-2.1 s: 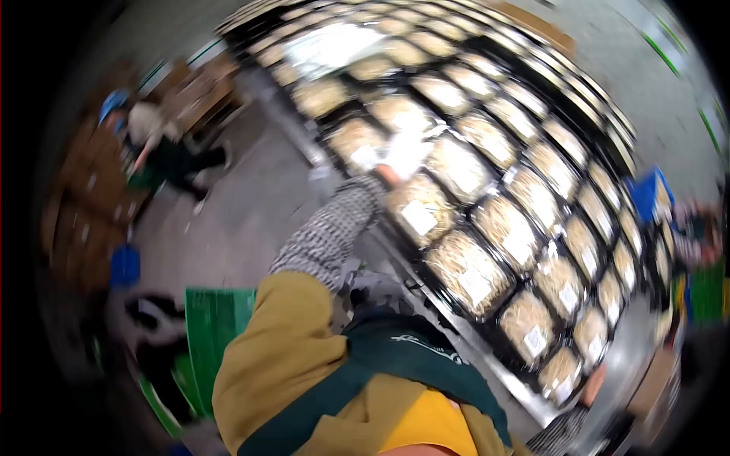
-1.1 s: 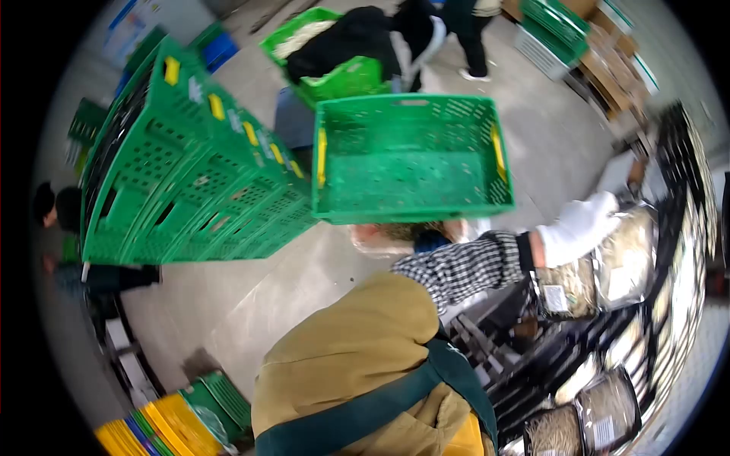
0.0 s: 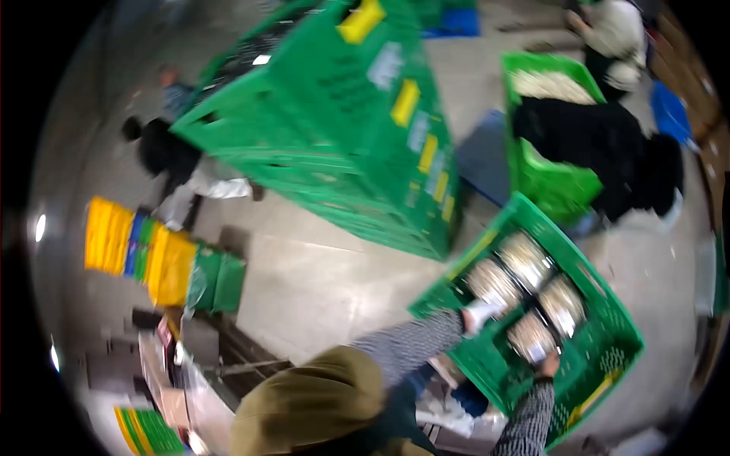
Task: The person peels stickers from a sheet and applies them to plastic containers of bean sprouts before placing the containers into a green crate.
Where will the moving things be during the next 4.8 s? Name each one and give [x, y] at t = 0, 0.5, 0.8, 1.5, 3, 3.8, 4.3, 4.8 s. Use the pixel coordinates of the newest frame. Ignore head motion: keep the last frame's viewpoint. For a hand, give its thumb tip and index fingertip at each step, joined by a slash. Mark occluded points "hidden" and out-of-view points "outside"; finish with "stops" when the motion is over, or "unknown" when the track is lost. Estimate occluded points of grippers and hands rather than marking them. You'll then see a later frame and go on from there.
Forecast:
bean sprout container: [532, 337] [493, 361] stops
bean sprout container: [561, 306] [565, 289] stops
bean sprout container: hidden hidden hidden outside [504, 335] [514, 350] hidden hidden
bean sprout container: hidden hidden hidden outside [539, 284] [469, 309] hidden hidden
bean sprout container: hidden hidden hidden outside [569, 357] stops
bean sprout container: hidden hidden hidden outside [595, 328] stops
left hand: [506, 302]/[506, 295] [527, 366]/[530, 352] outside outside [502, 272]/[497, 268] [463, 313]/[466, 307] outside unknown
right hand: [550, 348]/[553, 348] [543, 410]/[555, 403] outside outside [518, 352]/[528, 339] [524, 365]/[535, 359] outside outside

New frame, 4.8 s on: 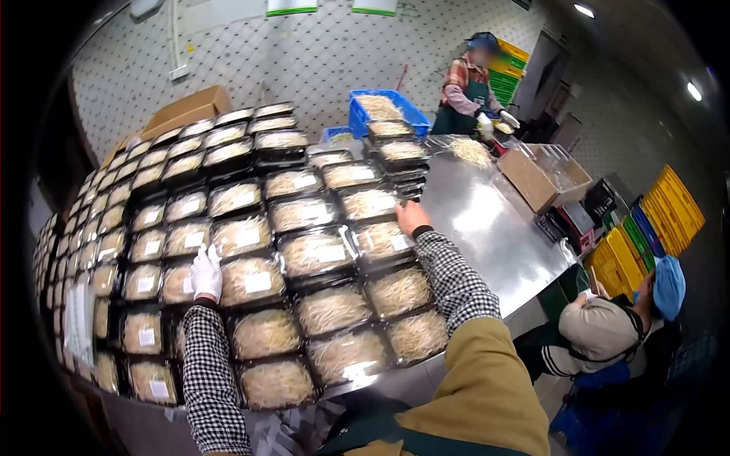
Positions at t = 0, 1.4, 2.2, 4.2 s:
bean sprout container: [242, 236] hidden outside outside
bean sprout container: [382, 239] outside outside hidden
bean sprout container: [371, 203] outside outside outside
right hand: [398, 205]/[410, 206] outside outside unknown

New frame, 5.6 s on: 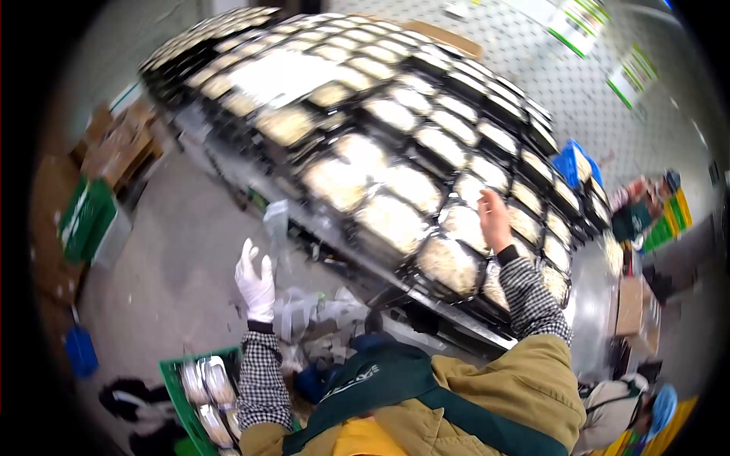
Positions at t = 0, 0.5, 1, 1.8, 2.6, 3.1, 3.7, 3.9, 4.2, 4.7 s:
bean sprout container: hidden [432, 157] [425, 164] [438, 163] [301, 429] outside outside stops
bean sprout container: hidden [459, 124] [457, 131] [456, 116] [251, 433] [240, 431] stops
bean sprout container: hidden [568, 192] [548, 181] [553, 190] [253, 376] [246, 383] hidden hidden hidden hidden
bean sprout container: hidden [537, 165] [537, 165] [552, 154] [229, 366] [240, 377] stops
left hand: [267, 262]/[249, 245] [434, 120]/[427, 111] [437, 115]/[428, 113] [444, 110]/[438, 109] outside outside outside outside outside [242, 257]/[228, 237]
right hand: [478, 205]/[479, 196] [560, 201]/[565, 196] [539, 193]/[543, 189] [567, 150]/[567, 149] [213, 356]/[212, 348] [213, 377]/[223, 373] [262, 438]/[246, 437] [259, 424]/[249, 430] [242, 426]/[240, 425] [374, 172]/[372, 162]

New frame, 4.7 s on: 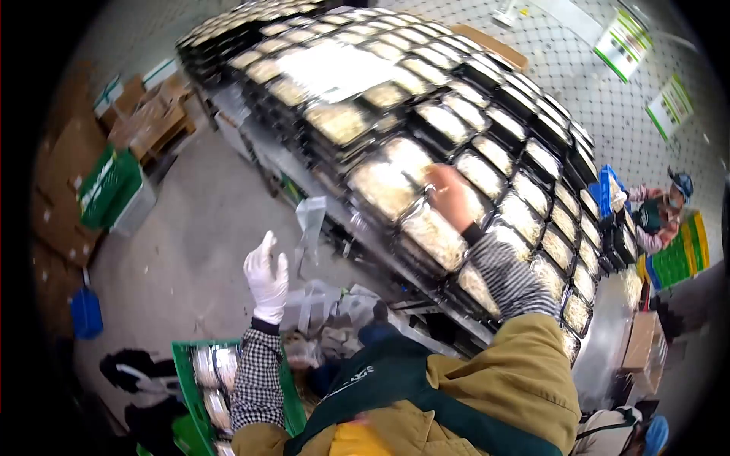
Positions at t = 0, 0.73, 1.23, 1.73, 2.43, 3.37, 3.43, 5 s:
bean sprout container: hidden [447, 137] [455, 134] [358, 247] outside [271, 419] [270, 421] hidden
bean sprout container: hidden [474, 106] [486, 101] [331, 186] outside outside outside outside
bean sprout container: hidden [544, 168] [502, 157] [520, 153] [256, 373] [259, 360] stops
bean sprout container: hidden [508, 119] [508, 119] [516, 118] [218, 383] [232, 369] stops
left hand: [283, 258]/[270, 236] [455, 102]/[440, 92] [470, 94]/[458, 92] [310, 197]/[301, 199] outside [291, 449]/[275, 452] [293, 450]/[277, 452] [221, 382]/[210, 384]
right hand: [431, 186]/[430, 175] [571, 165]/[570, 168] [530, 136]/[528, 144] [531, 112]/[537, 104] [206, 371]/[205, 365] [262, 404]/[247, 386] [260, 403]/[243, 386] [481, 95]/[476, 81]

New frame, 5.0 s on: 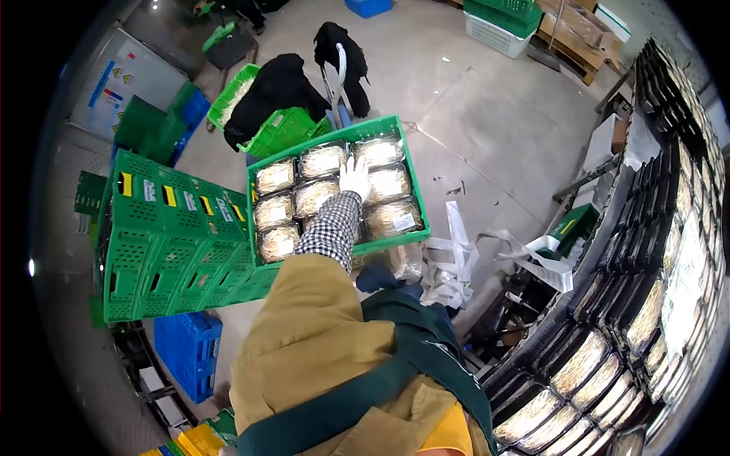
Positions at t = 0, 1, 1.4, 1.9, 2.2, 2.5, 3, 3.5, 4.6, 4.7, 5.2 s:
bean sprout container: [627, 442] [381, 157] [375, 147] [375, 147] [375, 147] [375, 147] [375, 147] hidden hidden hidden hidden
long white sticker strip: [545, 264] [545, 264] [545, 264] [555, 271] [554, 266] [556, 266] [559, 292] outside outside outside outside
left hand: [366, 178]/[360, 163] [326, 169]/[317, 152] [337, 159]/[326, 144] [485, 298]/[500, 276] [487, 290]/[499, 273] [506, 310]/[520, 292] [502, 319]/[532, 272] outside outside outside outside
right hand: outside/[641, 452] [397, 155]/[402, 153] [428, 210]/[431, 207] [568, 287]/[557, 289] [567, 286]/[561, 279] [566, 286]/[561, 281] [563, 317]/[553, 317] outside outside outside outside

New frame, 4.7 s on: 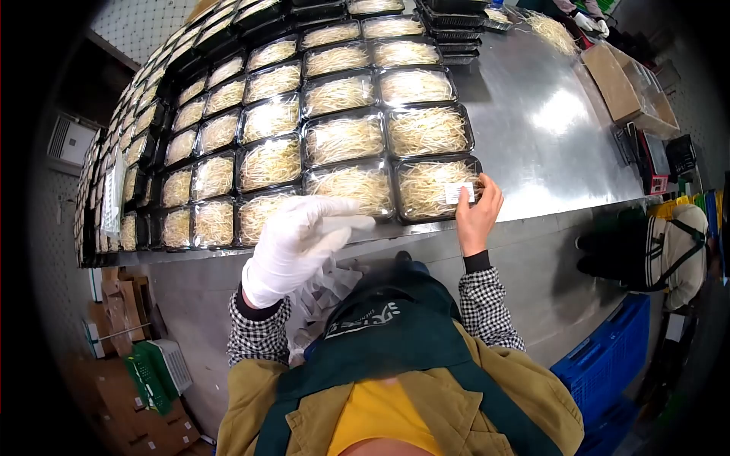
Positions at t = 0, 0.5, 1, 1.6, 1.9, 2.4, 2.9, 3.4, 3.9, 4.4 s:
long white sticker strip: [336, 228] [331, 251] [282, 231] [323, 196] [328, 206] [304, 210] [307, 172] [284, 185] [227, 244] [245, 209]
white label sticker: hidden hidden hidden hidden hidden hidden hidden [407, 20] [416, 50] [320, 43]
left hand: [347, 234]/[359, 210] [344, 251]/[317, 241] [277, 242]/[271, 223] [311, 201]/[308, 193] [339, 206]/[322, 188] [293, 210]/[290, 192] [295, 177]/[292, 155] [285, 186]/[279, 172] [231, 237]/[225, 226] [237, 208]/[228, 204]
right hand: [463, 189]/[480, 178] [346, 256]/[342, 236] [462, 123]/[468, 126] [365, 192]/[348, 155] [348, 201]/[344, 185] [430, 73]/[438, 71] [332, 166]/[316, 135] [421, 24]/[422, 33] [420, 48]/[427, 37] [239, 188]/[231, 177]

